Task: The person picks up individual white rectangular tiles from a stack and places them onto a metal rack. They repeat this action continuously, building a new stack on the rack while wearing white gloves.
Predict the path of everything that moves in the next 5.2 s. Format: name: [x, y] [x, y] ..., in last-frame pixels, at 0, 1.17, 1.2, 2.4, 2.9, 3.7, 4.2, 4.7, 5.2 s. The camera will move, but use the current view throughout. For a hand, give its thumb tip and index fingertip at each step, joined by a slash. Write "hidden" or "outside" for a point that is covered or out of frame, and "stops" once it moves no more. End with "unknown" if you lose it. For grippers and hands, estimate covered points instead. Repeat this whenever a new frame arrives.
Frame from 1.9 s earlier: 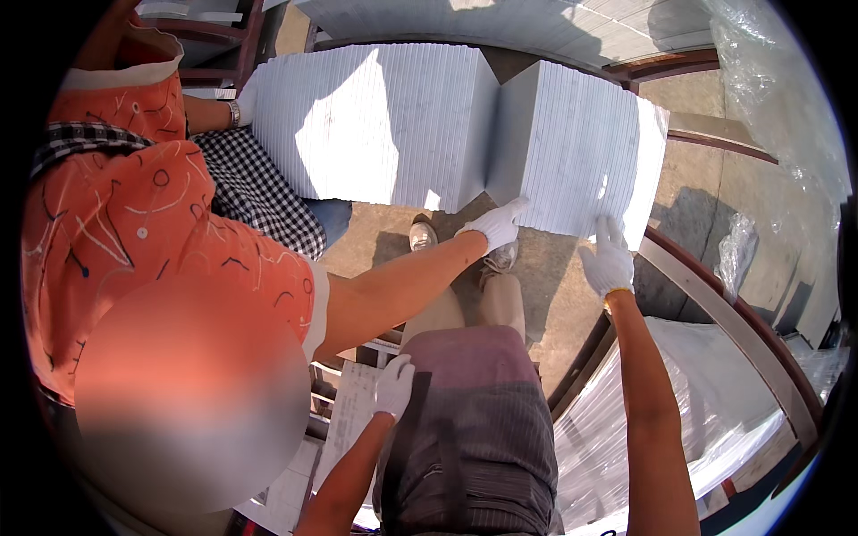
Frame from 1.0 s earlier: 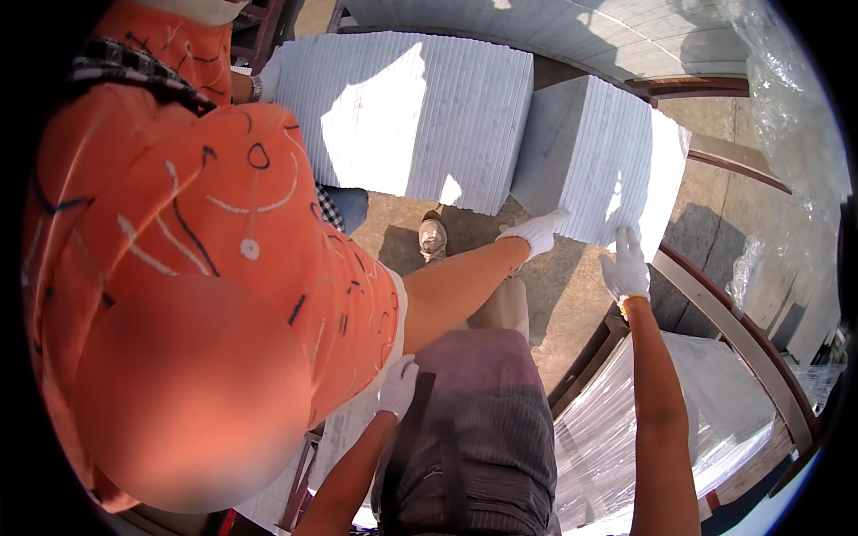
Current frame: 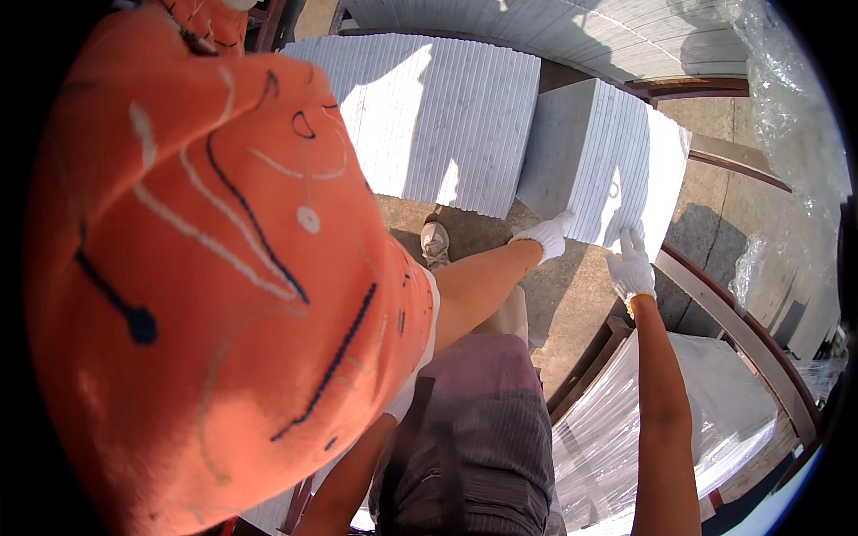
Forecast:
white marble tile: hidden hidden hidden [576, 112] [606, 246] [521, 308] [539, 365] [479, 423] [356, 481]
left hand: [414, 369]/[410, 360] [409, 372]/[406, 363] [409, 371]/[405, 362] [409, 371]/[404, 360] [438, 331]/[442, 326] [445, 356]/[444, 326] [455, 390]/[457, 363] [434, 433]/[441, 411] [367, 523]/[371, 508]
right hand: [611, 256]/[627, 231] [610, 252]/[624, 227] [610, 252]/[624, 228] [589, 191]/[600, 181] [661, 254]/[655, 230] [620, 372]/[609, 348] [613, 410]/[602, 375] [570, 454]/[561, 418] [424, 501]/[426, 493]

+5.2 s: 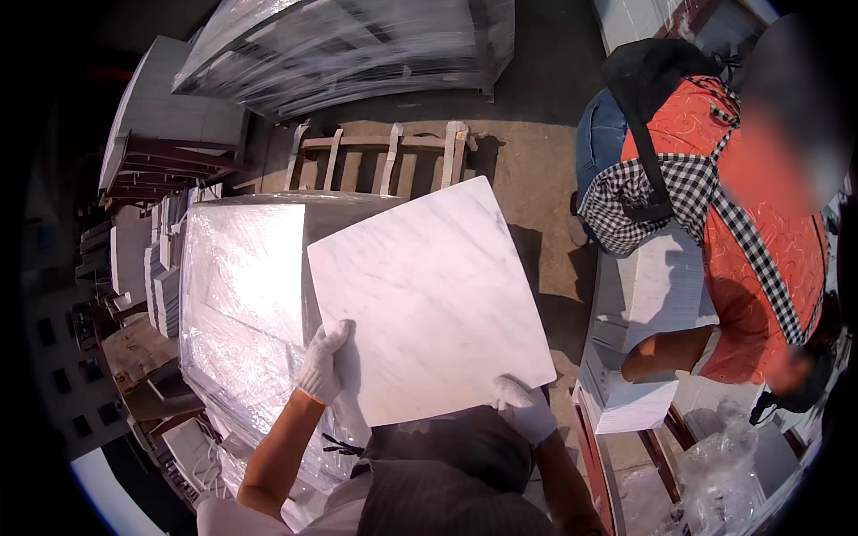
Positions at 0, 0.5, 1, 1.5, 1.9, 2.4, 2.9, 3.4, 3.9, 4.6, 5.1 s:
white marble tile: [429, 301] [268, 296] [262, 292] hidden hidden hidden [255, 288] [255, 288] hidden hidden hidden
white marble tile: hidden hidden hidden [663, 364] [624, 375] [579, 389] [527, 374] [320, 338] [269, 307] [270, 321] hidden
left hand: [340, 325]/[350, 316] [248, 321]/[259, 319] [243, 271]/[234, 268] [542, 359]/[552, 342] [590, 368]/[583, 364] [539, 371]/[537, 369] [444, 377]/[440, 373] [275, 382]/[286, 377] [257, 359]/[270, 358] [247, 300]/[248, 302] [513, 419]/[511, 407]
right hand: [488, 393]/[485, 387] [291, 303]/[293, 306] [331, 315]/[338, 326] [614, 392]/[614, 390] [660, 388]/[637, 378] [588, 426]/[579, 414] [565, 415]/[559, 409] [390, 347]/[407, 337] [297, 283]/[316, 268] [498, 403]/[500, 398] [620, 394]/[616, 392]

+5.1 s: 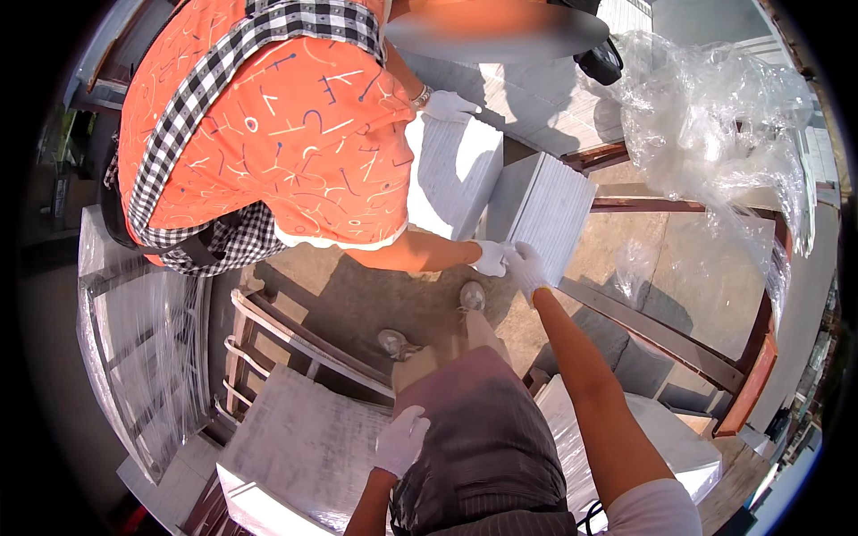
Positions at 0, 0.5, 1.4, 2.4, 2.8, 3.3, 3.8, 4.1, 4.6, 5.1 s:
white marble tile: hidden hidden hidden [514, 184] [496, 249] [469, 344] [321, 440] [293, 499] [294, 524] [273, 522]
left hand: [422, 423]/[416, 413] [435, 401]/[428, 394] [448, 388]/[440, 383] [443, 393]/[438, 389] [438, 384]/[440, 383] [429, 400]/[439, 390] [337, 510]/[344, 502] outside/[349, 535] outside [261, 509]/[266, 509]
right hand: [508, 250]/[515, 247] [533, 288]/[534, 288] [540, 276]/[548, 272] [501, 202]/[525, 201] [500, 244]/[502, 246] [496, 377]/[496, 357] [402, 446]/[379, 442] [304, 496]/[307, 494] [303, 523]/[317, 520] [415, 364]/[425, 373]

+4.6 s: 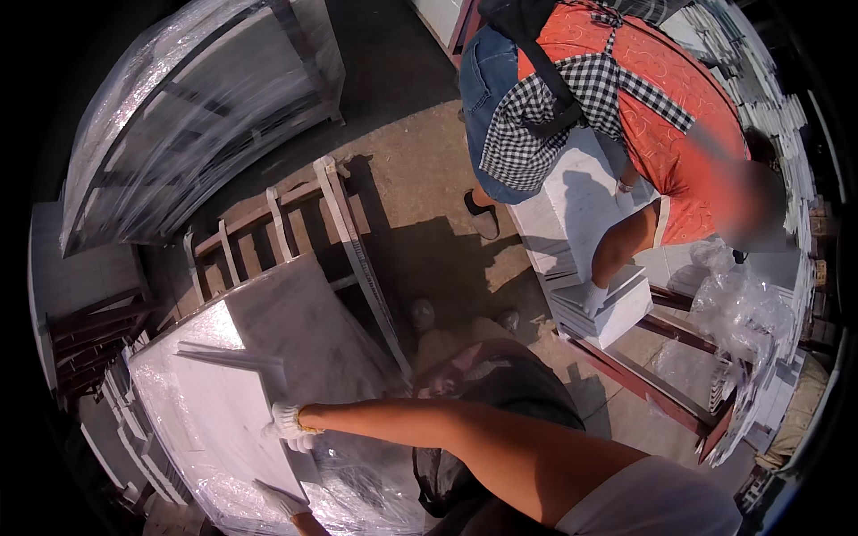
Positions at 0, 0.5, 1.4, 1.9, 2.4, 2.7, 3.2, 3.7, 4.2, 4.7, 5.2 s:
white marble tile: [231, 426] [244, 419] [251, 435] [251, 435] hidden hidden hidden hidden hidden hidden hidden
white marble tile: hidden hidden [542, 319] [430, 333] [253, 419] [237, 430] [235, 428] hidden hidden hidden hidden
left hand: [252, 478]/[258, 470] [239, 394]/[234, 395] [485, 333]/[487, 333] [414, 423]/[390, 391] [277, 492]/[275, 470] [258, 488]/[265, 471] [208, 436]/[213, 440] [514, 384]/[503, 377] [524, 381]/[510, 374] [533, 378]/[523, 372] [540, 382]/[531, 377]
right hand: [266, 437]/[285, 441] [526, 338]/[521, 351] [556, 332]/[551, 329] [506, 381]/[497, 374] [300, 423]/[287, 422] [266, 435]/[279, 440] [496, 376]/[493, 383] [597, 335]/[597, 334] stops

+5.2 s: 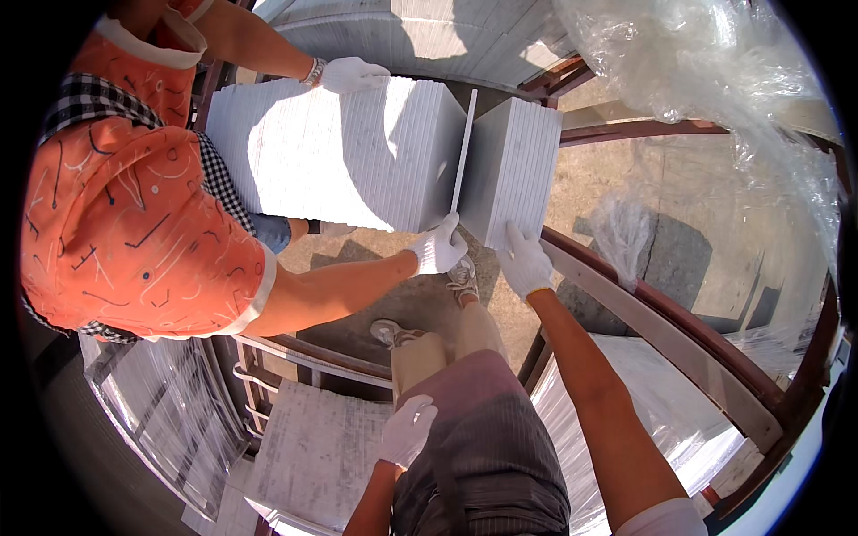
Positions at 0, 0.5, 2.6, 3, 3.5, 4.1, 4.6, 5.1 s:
left hand: [432, 411]/[429, 403] [427, 411]/[424, 402] [428, 413]/[425, 405] [422, 417]/[420, 409] [426, 413]/[423, 405] [422, 411]/[421, 404] [417, 414]/[415, 405] [413, 417]/[411, 408]
right hand: [503, 250]/[511, 224] [502, 246]/[511, 223] [488, 223]/[493, 199] [493, 230]/[493, 203] [438, 203]/[453, 187] [459, 198]/[476, 177] [511, 246]/[522, 227] [507, 244]/[516, 223]

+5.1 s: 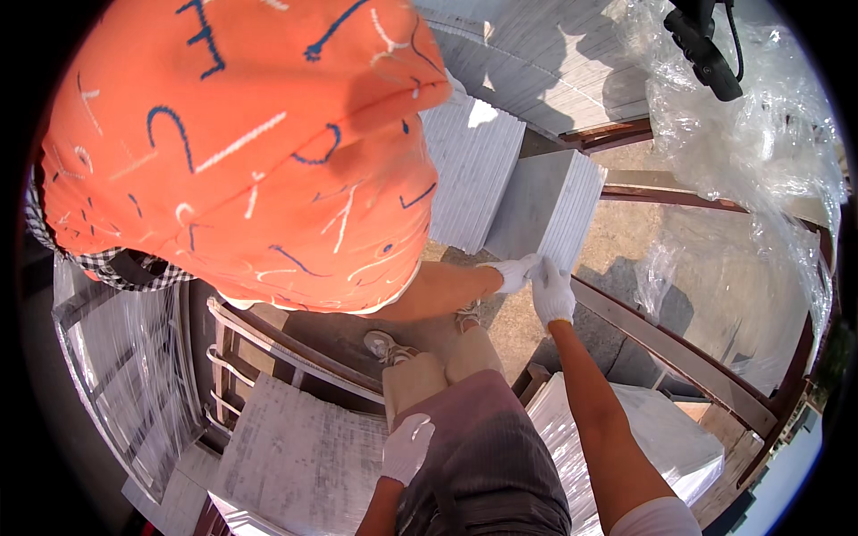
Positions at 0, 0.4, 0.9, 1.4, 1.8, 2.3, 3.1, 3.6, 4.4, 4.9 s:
right hand: [539, 276]/[549, 259] [539, 277]/[548, 259] [539, 276]/[547, 260] [542, 284]/[556, 265] [545, 286]/[558, 271] [547, 290]/[557, 275] [548, 279]/[560, 259] [549, 282]/[561, 265] [547, 291]/[563, 274] [551, 291]/[565, 274]

